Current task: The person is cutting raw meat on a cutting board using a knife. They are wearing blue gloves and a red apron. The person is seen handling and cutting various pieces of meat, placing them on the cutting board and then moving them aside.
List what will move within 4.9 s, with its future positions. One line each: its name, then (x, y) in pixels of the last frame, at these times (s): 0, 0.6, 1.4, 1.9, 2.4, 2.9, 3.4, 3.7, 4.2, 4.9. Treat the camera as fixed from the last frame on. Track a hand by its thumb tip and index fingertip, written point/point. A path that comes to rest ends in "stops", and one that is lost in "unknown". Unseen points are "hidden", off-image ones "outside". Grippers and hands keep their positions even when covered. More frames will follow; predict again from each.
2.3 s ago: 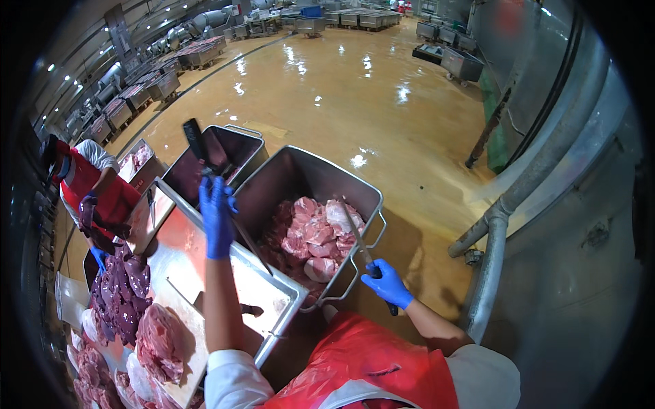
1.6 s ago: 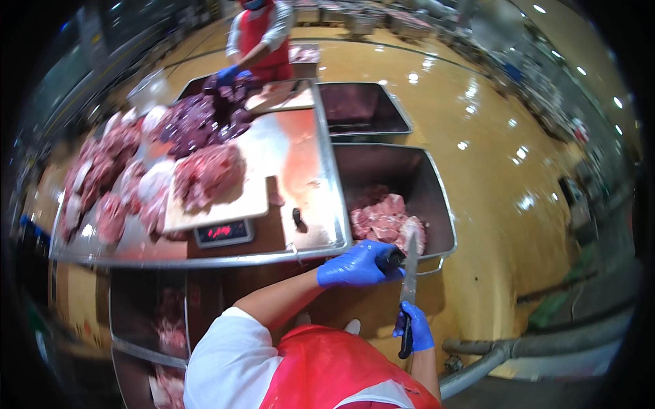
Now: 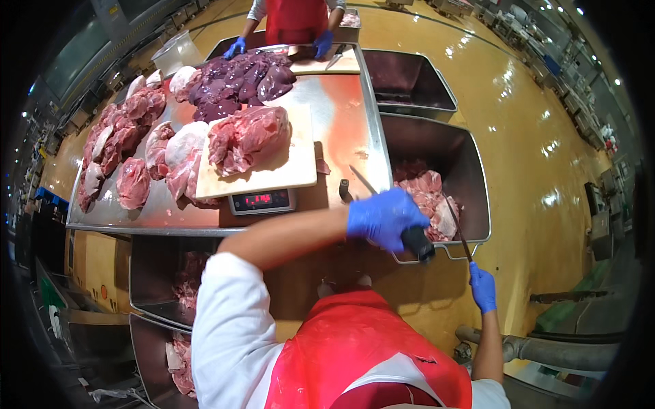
large black-handled butcher knife: (464, 243) (425, 167) (304, 112) (290, 106) (264, 143) (225, 152) (250, 184) (254, 161) (236, 177) (220, 152)
black-handled honing steel: (381, 201) (354, 132) (350, 134) stops
left hand: (404, 245)/(411, 234) (373, 160)/(371, 158) (186, 178)/(183, 171) (198, 159)/(192, 150) (216, 172)/(212, 168) (213, 173)/(208, 166) (221, 172)/(218, 167) (224, 173)/(219, 165) (218, 167)/(213, 167) (212, 152)/(208, 153)
right hand: (471, 262)/(473, 279) (431, 188)/(419, 209) (305, 129)/(308, 140) (289, 116)/(288, 123) (265, 166)/(270, 173) (231, 169)/(232, 145) (270, 203)/(256, 178) (282, 185)/(260, 158) (251, 206)/(239, 177) (221, 189)/(223, 160)

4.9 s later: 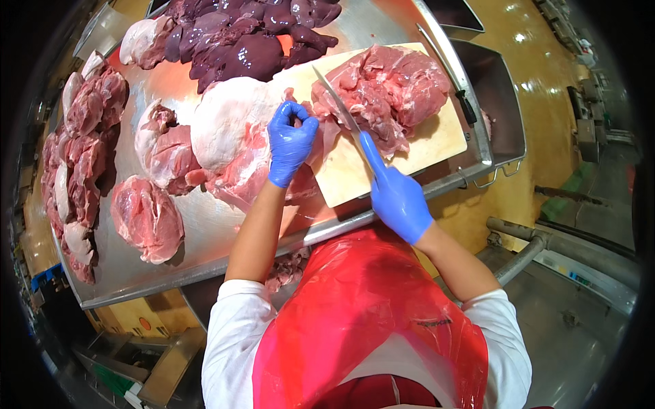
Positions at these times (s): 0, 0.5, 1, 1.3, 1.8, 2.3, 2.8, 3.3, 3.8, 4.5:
large black-handled butcher knife: (350, 121) (357, 93) (327, 66) (368, 155) (328, 103) (457, 137) (463, 64) (433, 55) (347, 127) (431, 143)
small pork trimming: (323, 135) (312, 120) (315, 115) (313, 125) (321, 139) (293, 101) hidden hidden hidden hidden
left hand: (311, 118)/(304, 120) (318, 109)/(304, 96) (317, 106)/(310, 102) (286, 67)/(284, 67) (329, 146)/(324, 137) (296, 114)/(288, 101) (262, 253)/(241, 256) (334, 69)/(325, 57) (335, 169)/(332, 167) (354, 161)/(337, 142)
right hand: (379, 178)/(371, 135) (373, 123)/(378, 76) (325, 110)/(331, 72) (396, 205)/(379, 157) (360, 161)/(349, 119) (475, 182)/(476, 143) (460, 66)/(458, 47) (426, 61)/(429, 41) (387, 161)/(368, 127) (458, 172)/(443, 134)

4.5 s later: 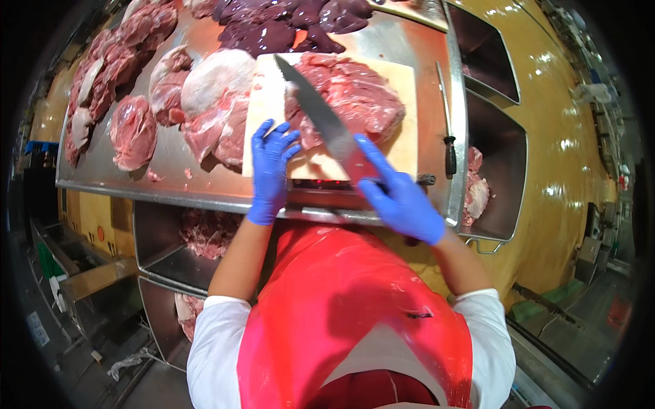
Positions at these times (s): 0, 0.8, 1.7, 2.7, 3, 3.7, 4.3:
large black-handled butcher knife: (343, 143) (424, 122) (405, 176) (432, 159) (422, 174) (389, 186) (430, 160)
left hand: (273, 139)/(271, 120) (284, 133)/(274, 102) (369, 123)/(383, 100) (339, 93)/(341, 85) (373, 126)/(382, 113) (344, 120)/(350, 113) (295, 188)/(297, 178)
right hand: (366, 187)/(361, 139) (415, 160)/(436, 123) (407, 211)/(419, 180) (429, 188)/(444, 160) (413, 194)/(434, 169) (393, 215)/(410, 183) (426, 188)/(439, 163)

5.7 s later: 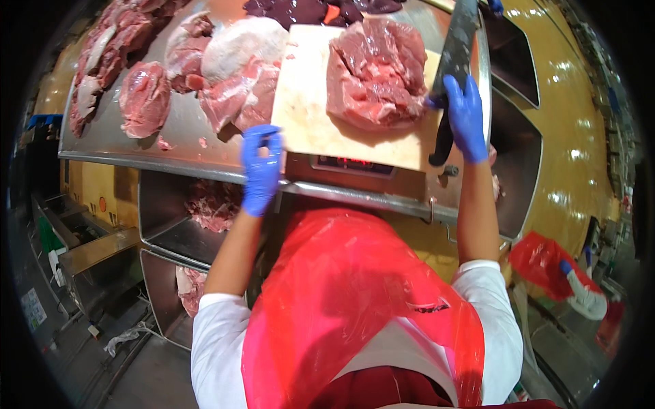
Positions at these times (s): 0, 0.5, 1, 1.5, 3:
large black-handled butcher knife: (453, 66) (401, 122) (362, 116) (435, 157) (428, 151)
left hand: (280, 135)/(278, 127) (212, 211)/(192, 205) (261, 169)/(249, 157) (340, 115)/(331, 106) (229, 194)/(223, 186)
right hand: (443, 78)/(439, 79) (407, 158)/(410, 148) (380, 150)/(379, 107) (446, 202)/(449, 163) (445, 192)/(445, 182)

